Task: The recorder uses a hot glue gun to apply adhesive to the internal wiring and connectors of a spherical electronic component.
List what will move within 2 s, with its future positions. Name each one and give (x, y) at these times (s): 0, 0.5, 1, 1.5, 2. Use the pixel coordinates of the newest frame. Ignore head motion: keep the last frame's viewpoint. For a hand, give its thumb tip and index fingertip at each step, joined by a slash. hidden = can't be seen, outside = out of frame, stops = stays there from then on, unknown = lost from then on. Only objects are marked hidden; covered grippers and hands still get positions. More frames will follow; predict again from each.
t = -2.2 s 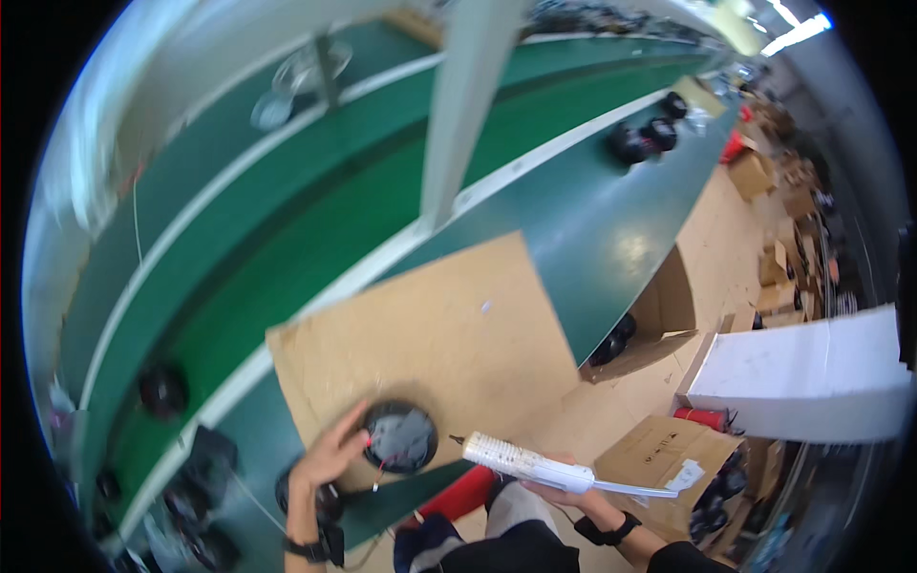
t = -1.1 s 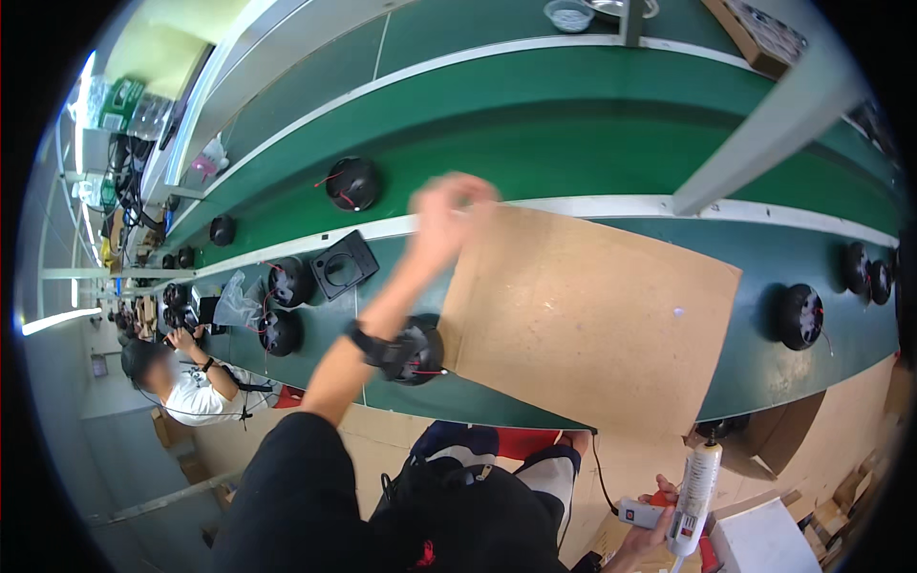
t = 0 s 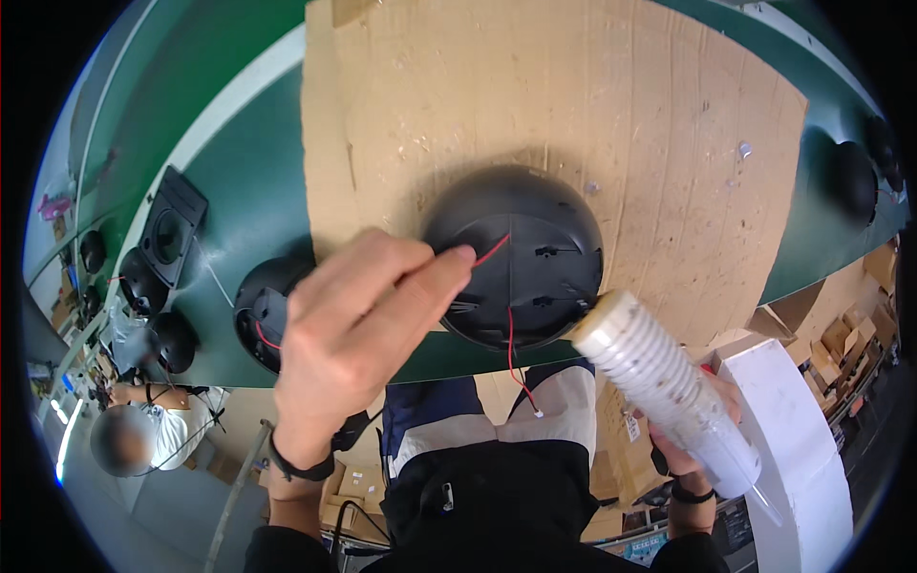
white hot glue gun: (666, 390) (618, 382) (638, 379) (643, 382) (640, 387)
black spherical housing with wires: (513, 258) (475, 272) (468, 273) (476, 262) (491, 256)
left hand: (445, 284)/(457, 255) (489, 208)/(497, 188) (495, 208)/(500, 189) (460, 246)/(462, 222) (446, 286)/(448, 262)
right hand: (645, 416)/(653, 387) (597, 398)/(612, 377) (620, 407)/(627, 373) (633, 408)/(636, 377) (630, 415)/(627, 382)

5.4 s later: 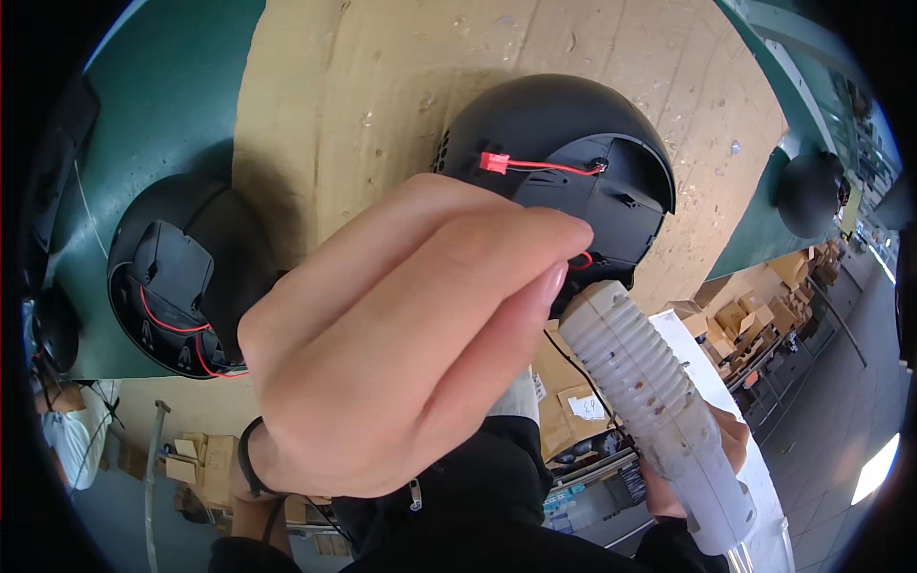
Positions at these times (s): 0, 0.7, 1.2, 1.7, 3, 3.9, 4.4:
white hot glue gun: (659, 413) (644, 408) (609, 395) (655, 370) (615, 389) (390, 399) (391, 405)
black spherical housing with wires: (555, 189) (632, 198) (735, 215) (662, 218) (857, 105) hidden hidden
black spherical housing with wires: (193, 276) (193, 276) (193, 276) (193, 276) (231, 260) (208, 276) (212, 277)
left hand: (489, 262)/(533, 223) (474, 195)/(508, 160) (488, 182)/(492, 159) (496, 141)/(493, 41) (238, 335)/(218, 324) (108, 229)/(99, 156) (114, 230)/(117, 184)
right hand: (692, 510)/(705, 499) (614, 403)/(636, 385) (585, 395)/(598, 374) (622, 391)/(631, 371) (541, 487)/(538, 382) (372, 418)/(380, 390) (373, 425)/(381, 400)

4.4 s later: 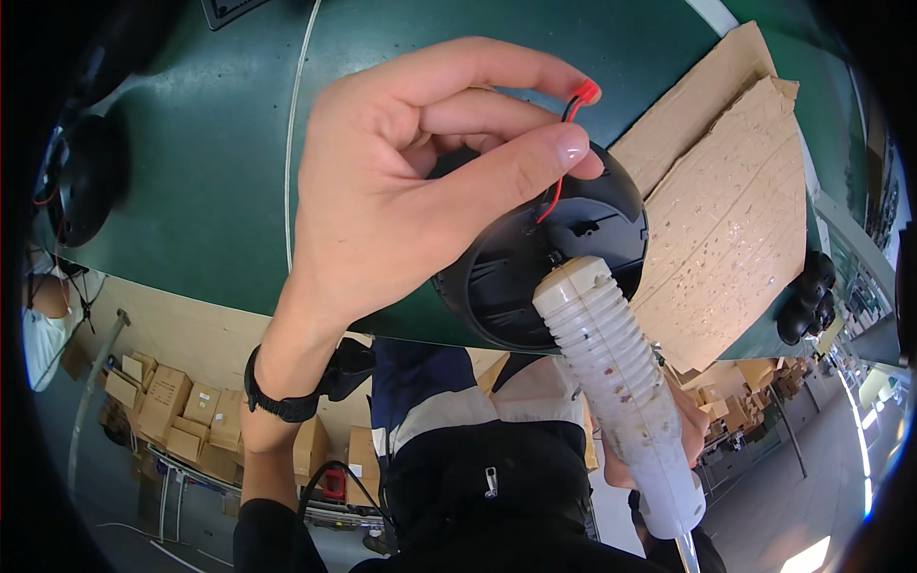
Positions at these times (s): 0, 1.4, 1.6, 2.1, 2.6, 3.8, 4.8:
white hot glue gun: (623, 390) (635, 419) (644, 423) (717, 385) (693, 414) (690, 442) (683, 423)
left hand: (562, 143)/(571, 98) (538, 171)/(553, 127) (527, 183)/(527, 134) (557, 381)/(591, 356) (558, 389)/(570, 385) (516, 352)/(510, 325) (509, 247)/(512, 224)
right hand: (591, 406)/(617, 386) (609, 428)/(623, 393) (614, 427)/(627, 390) (685, 430)/(676, 388) (663, 433)/(678, 413) (661, 448)/(682, 433) (654, 430)/(670, 419)

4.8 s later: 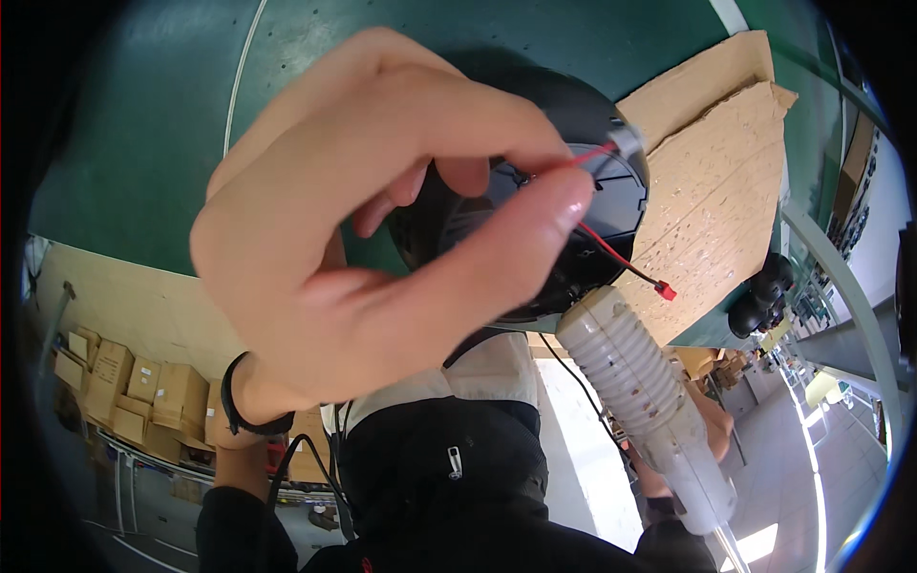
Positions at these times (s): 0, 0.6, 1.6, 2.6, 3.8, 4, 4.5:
white hot glue gun: (649, 405) (592, 379) (648, 382) (636, 383) (763, 367) (775, 426) (727, 512)
black spherical housing with wires: (523, 198) (527, 192) (729, 209) (773, 303) stops
red plastic stool: hidden hidden (434, 258) (434, 258) (434, 258) (434, 258) (398, 259)
left hand: (495, 197)/(506, 168) (459, 126)/(443, 98) (745, 180)/(748, 120) (767, 288)/(769, 276) (618, 205)/(750, 51) (607, 332)/(751, 331) (511, 288)/(507, 257)
right hand: (619, 413)/(635, 401) (583, 392)/(583, 366) (636, 385)/(647, 370) (632, 386)/(633, 372) (749, 378)/(752, 369) (764, 436)/(768, 427) (729, 495)/(735, 482)

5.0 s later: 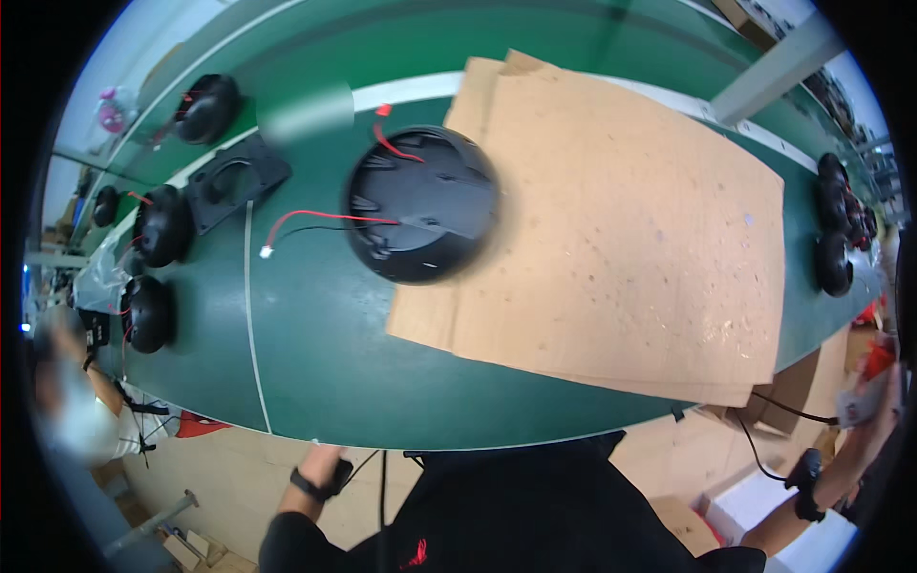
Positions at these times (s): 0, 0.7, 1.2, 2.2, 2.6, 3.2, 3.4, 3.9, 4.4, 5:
white hot glue gun: (871, 380) (806, 277) (721, 372) (765, 363) (780, 355) (767, 356) (741, 347) (728, 339) (721, 342) (753, 351)
black spherical housing with wires: (421, 203) (529, 271) (554, 335) (574, 335) (558, 327) (546, 325) (544, 319) (547, 314) (539, 311) (509, 312)
left hand: (401, 445)/(386, 414) (510, 359)/(466, 198) (504, 304)/(536, 267) (567, 237)/(563, 231) (548, 226)/(541, 228) (520, 280)/(517, 270) (478, 347)/(480, 338) (494, 359)/(489, 339) (483, 363)/(503, 352) (534, 225)/(535, 219)
right hand: (888, 371)/(885, 342) (793, 333)/(787, 275) (706, 414)/(713, 381) (760, 393)/(777, 345) (778, 390)/(795, 341) (764, 387)/(777, 342) (729, 378)/(740, 341) (718, 368)/(725, 333) (705, 375)/(719, 339) (736, 391)/(754, 358)

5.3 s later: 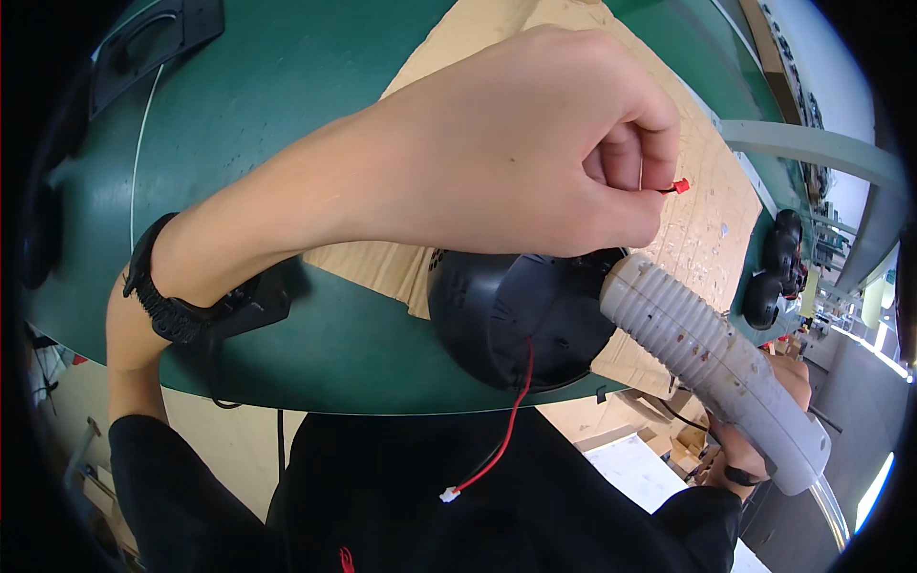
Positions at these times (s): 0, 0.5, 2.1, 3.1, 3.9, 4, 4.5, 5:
white hot glue gun: (716, 370) (705, 370) (663, 409) (691, 396) (685, 406) (681, 407) (679, 411) (672, 405)
black spherical housing with wires: (527, 294) (537, 291) (558, 302) (521, 307) (520, 299) (520, 296) (523, 310) (532, 302)
left hand: (651, 214)/(630, 206) (568, 207)/(594, 190) (524, 283)/(551, 255) (553, 279)/(550, 261) (505, 461)/(541, 442) (505, 459)/(533, 437) (491, 401)/(515, 392) (507, 292)/(513, 274)
right hand: (700, 409)/(721, 375) (686, 401)/(706, 364) (657, 433)/(666, 409) (683, 425)/(696, 388) (678, 427)/(687, 408) (676, 422)/(684, 408) (669, 432)/(685, 400) (651, 435)/(685, 403)

